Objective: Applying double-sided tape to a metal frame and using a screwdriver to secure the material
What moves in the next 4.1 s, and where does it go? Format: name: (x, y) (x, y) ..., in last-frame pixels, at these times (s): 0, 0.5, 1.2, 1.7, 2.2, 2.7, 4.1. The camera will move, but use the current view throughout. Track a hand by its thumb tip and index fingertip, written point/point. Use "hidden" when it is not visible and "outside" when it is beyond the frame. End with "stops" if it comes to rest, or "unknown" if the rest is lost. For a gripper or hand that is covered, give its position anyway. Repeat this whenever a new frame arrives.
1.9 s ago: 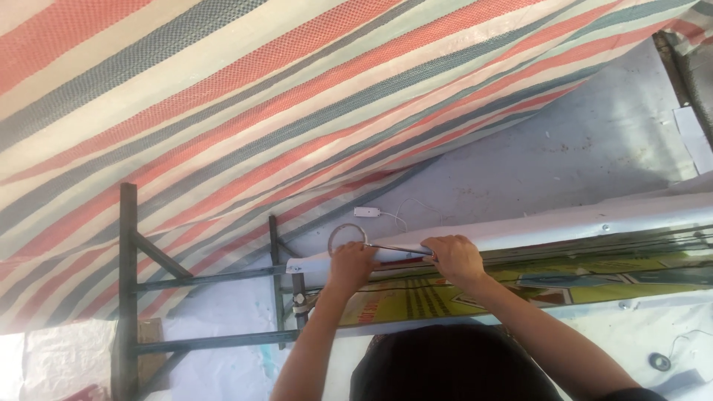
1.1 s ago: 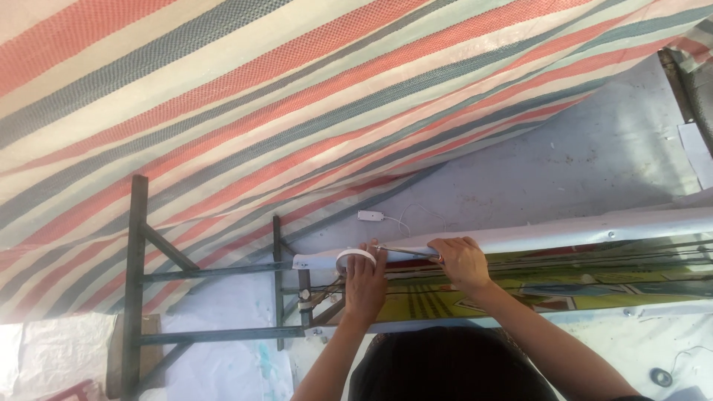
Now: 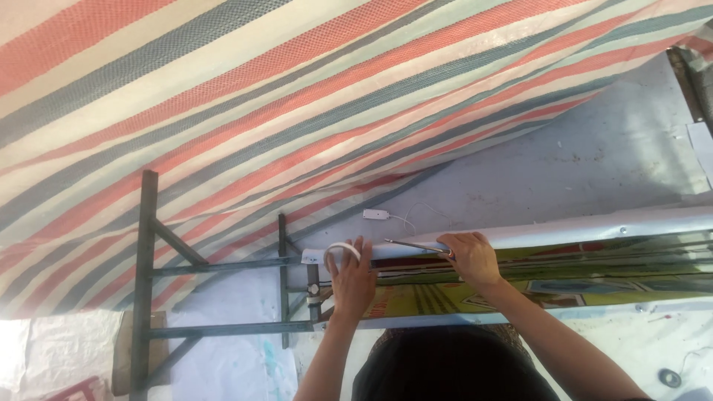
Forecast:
white double-sided tape roll: (342, 257) (338, 245) (414, 234) (431, 232) (455, 222) (470, 226) (490, 301)
blue-handled screwdriver: (444, 253) (446, 254) (492, 281) (611, 236) (528, 229) (520, 233) (516, 253)
left hand: (373, 269)/(368, 242) (368, 258)/(369, 246) (438, 261)/(446, 234) (466, 247)/(461, 239) (480, 241)/(483, 234) (492, 234)/(499, 223) (496, 321)/(458, 263)
right hand: (439, 253)/(440, 241) (440, 254)/(443, 242) (494, 277)/(487, 259) (603, 247)/(607, 234) (532, 235)/(535, 226) (531, 234)/(523, 222) (507, 284)/(490, 263)

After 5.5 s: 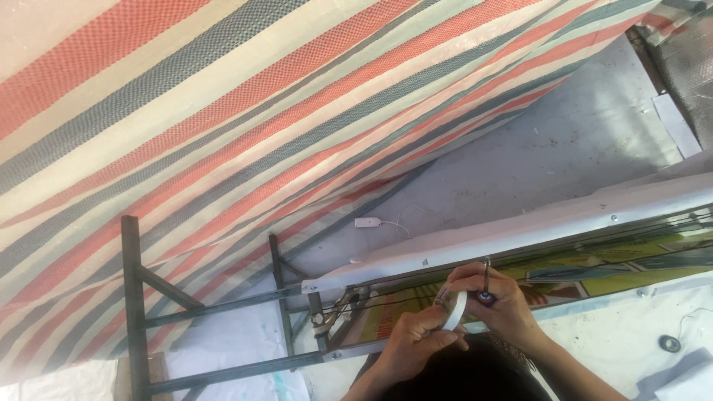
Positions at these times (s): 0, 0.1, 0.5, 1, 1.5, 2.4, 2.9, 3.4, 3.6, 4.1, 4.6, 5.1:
white double-sided tape roll: (451, 311) (453, 308) (426, 285) (423, 290) (424, 291) (419, 293) (421, 295) (437, 295) (444, 297) (348, 278) (384, 243) (396, 246)
blue-handled screwdriver: (486, 287) (487, 284) (479, 309) (474, 305) (473, 305) (460, 309) (446, 305) (474, 282) (481, 276) (509, 286) (466, 239) (461, 247)
left hand: (452, 335)/(463, 334) (454, 336)/(463, 335) (439, 318)/(444, 305) (435, 315)/(447, 299) (438, 318)/(447, 300) (440, 314)/(441, 311) (439, 318)/(438, 328) (445, 315)/(450, 327) (438, 313)/(444, 328) (377, 300)/(361, 273) (394, 263)/(395, 253) (410, 268)/(406, 265)
right hand: (457, 304)/(451, 291) (458, 302)/(452, 282) (451, 315)/(449, 295) (450, 311)/(450, 301) (453, 309)/(451, 298) (457, 307)/(452, 291) (457, 306)/(455, 301) (461, 301)/(460, 298) (465, 298)/(462, 293) (496, 280)/(479, 279) (459, 241)/(460, 236) (451, 252)/(450, 244)

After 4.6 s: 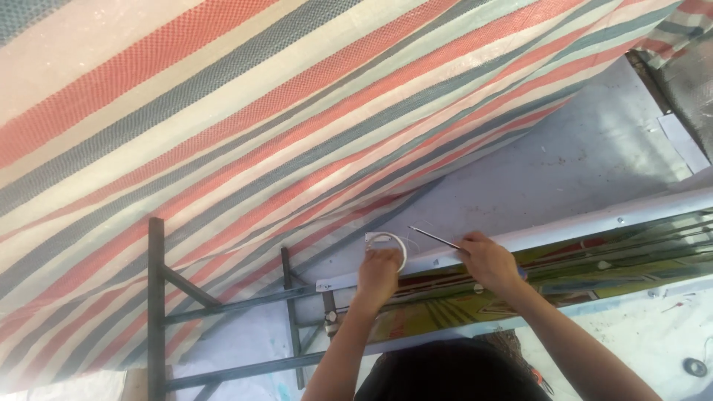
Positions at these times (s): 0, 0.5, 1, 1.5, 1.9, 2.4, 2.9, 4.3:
white double-sided tape roll: (385, 253) (397, 257) (405, 272) (404, 278) (404, 287) (405, 293) (349, 313) (365, 311)
blue-handled screwdriver: (465, 251) (460, 259) (504, 288) (479, 280) (475, 278) (475, 279) (475, 282) (491, 278)
left hand: (394, 273)/(396, 263) (410, 278)/(407, 276) (415, 287)/(418, 273) (415, 290)/(415, 278) (419, 295)/(419, 271) (422, 297)/(418, 288) (364, 290)/(332, 287) (370, 287)/(369, 289)
right hand: (458, 253)/(460, 248) (450, 264)/(450, 256) (493, 273)/(484, 274) (467, 264)/(466, 267) (463, 264)/(463, 266) (463, 264)/(462, 265) (465, 267)/(464, 268) (480, 264)/(481, 266)

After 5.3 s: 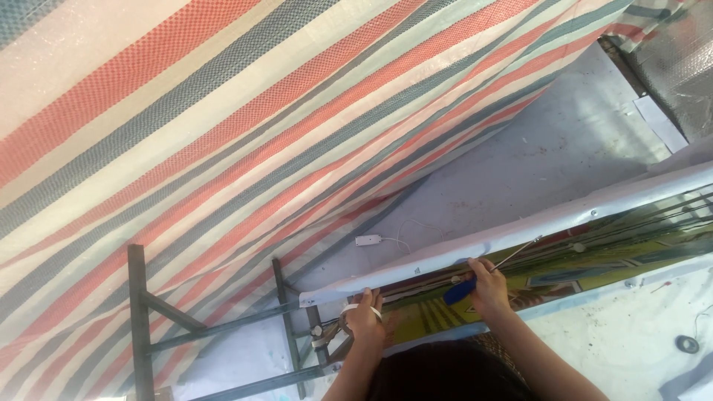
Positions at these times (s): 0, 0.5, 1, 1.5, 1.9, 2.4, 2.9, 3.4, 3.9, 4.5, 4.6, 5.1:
white double-sided tape roll: (361, 316) (361, 327) (431, 240) (431, 239) (442, 235) (448, 228) (456, 234) (449, 239) (378, 274) (397, 301) (394, 300) (384, 307)
blue-handled screwdriver: (488, 273) (485, 272) (477, 270) (486, 269) (483, 264) (554, 251) (521, 227) (517, 221) (509, 220) (450, 241) (445, 244) (429, 256)
left hand: (365, 292)/(364, 292) (374, 302)/(369, 293) (453, 259)/(445, 254) (451, 258)/(444, 250) (459, 251)/(454, 245) (466, 247)/(459, 237) (473, 246)/(470, 242) (476, 254)/(468, 244) (417, 274)/(393, 264) (395, 284)/(380, 291) (391, 281)/(380, 290) (382, 287)/(376, 295)
right hand: (472, 261)/(473, 258) (470, 260)/(470, 259) (463, 256)/(461, 259) (467, 251)/(465, 252) (463, 248)/(464, 250) (543, 228)/(537, 218) (509, 235)/(504, 229) (502, 239)/(503, 231) (491, 233)/(507, 227) (438, 259)/(446, 250) (432, 264)/(439, 252) (416, 269)/(411, 261)

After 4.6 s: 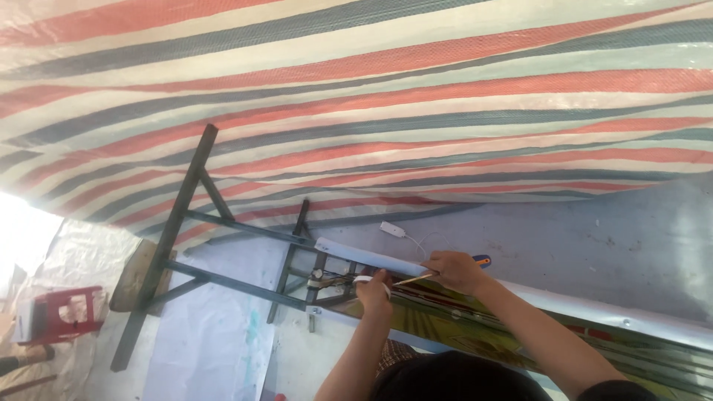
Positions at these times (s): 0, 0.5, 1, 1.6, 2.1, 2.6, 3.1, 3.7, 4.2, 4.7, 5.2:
white double-sided tape roll: (372, 285) (361, 283) (373, 288) (378, 299) (356, 285) (394, 241) (401, 254) (407, 259) (431, 269) (438, 270) (491, 284)
blue-handled screwdriver: (446, 271) (425, 270) (424, 270) (417, 258) (402, 247) (479, 291) (466, 299) (495, 312) (513, 323) (539, 330) (627, 366)
left hand: (381, 270)/(367, 270) (371, 267)/(361, 271) (388, 270)/(377, 275) (391, 288)/(385, 272) (378, 285)/(376, 266) (403, 264)/(394, 264) (410, 285)/(402, 276) (418, 285)/(410, 276) (442, 297)/(432, 284) (446, 292)/(446, 281) (500, 300)/(496, 285)
right hand: (423, 278)/(435, 273) (408, 272)/(408, 263) (401, 273)/(400, 261) (393, 261)/(411, 262) (375, 252)/(382, 231) (459, 288)/(457, 284) (446, 294)/(457, 293) (474, 305)/(483, 298) (496, 315)/(499, 306) (520, 317)/(520, 298) (610, 341)/(605, 329)

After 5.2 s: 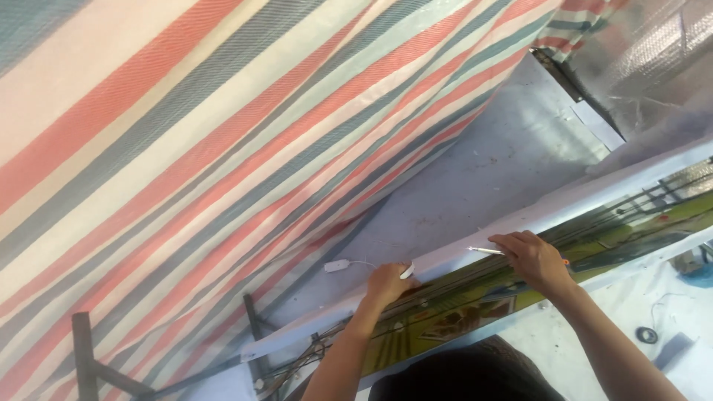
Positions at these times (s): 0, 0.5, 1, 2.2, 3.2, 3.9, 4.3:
white double-sided tape roll: (403, 273) (430, 248) (382, 243) (394, 270) hidden (427, 243) (433, 245)
blue-handled screwdriver: (520, 256) (554, 251) (507, 262) (471, 255) (537, 254) (494, 247) (490, 244)
left hand: (416, 281)/(409, 268) (452, 265)/(432, 248) (396, 251)/(379, 237) (417, 284)/(411, 275) (438, 266)/(434, 254) (456, 266)/(455, 254) (457, 257)/(458, 253)
right hand: (498, 248)/(490, 241) (528, 242)/(521, 234) (480, 259)/(477, 259) (451, 267)/(449, 261) (520, 238)/(501, 252) (485, 249)/(478, 244) (475, 247)/(473, 241)

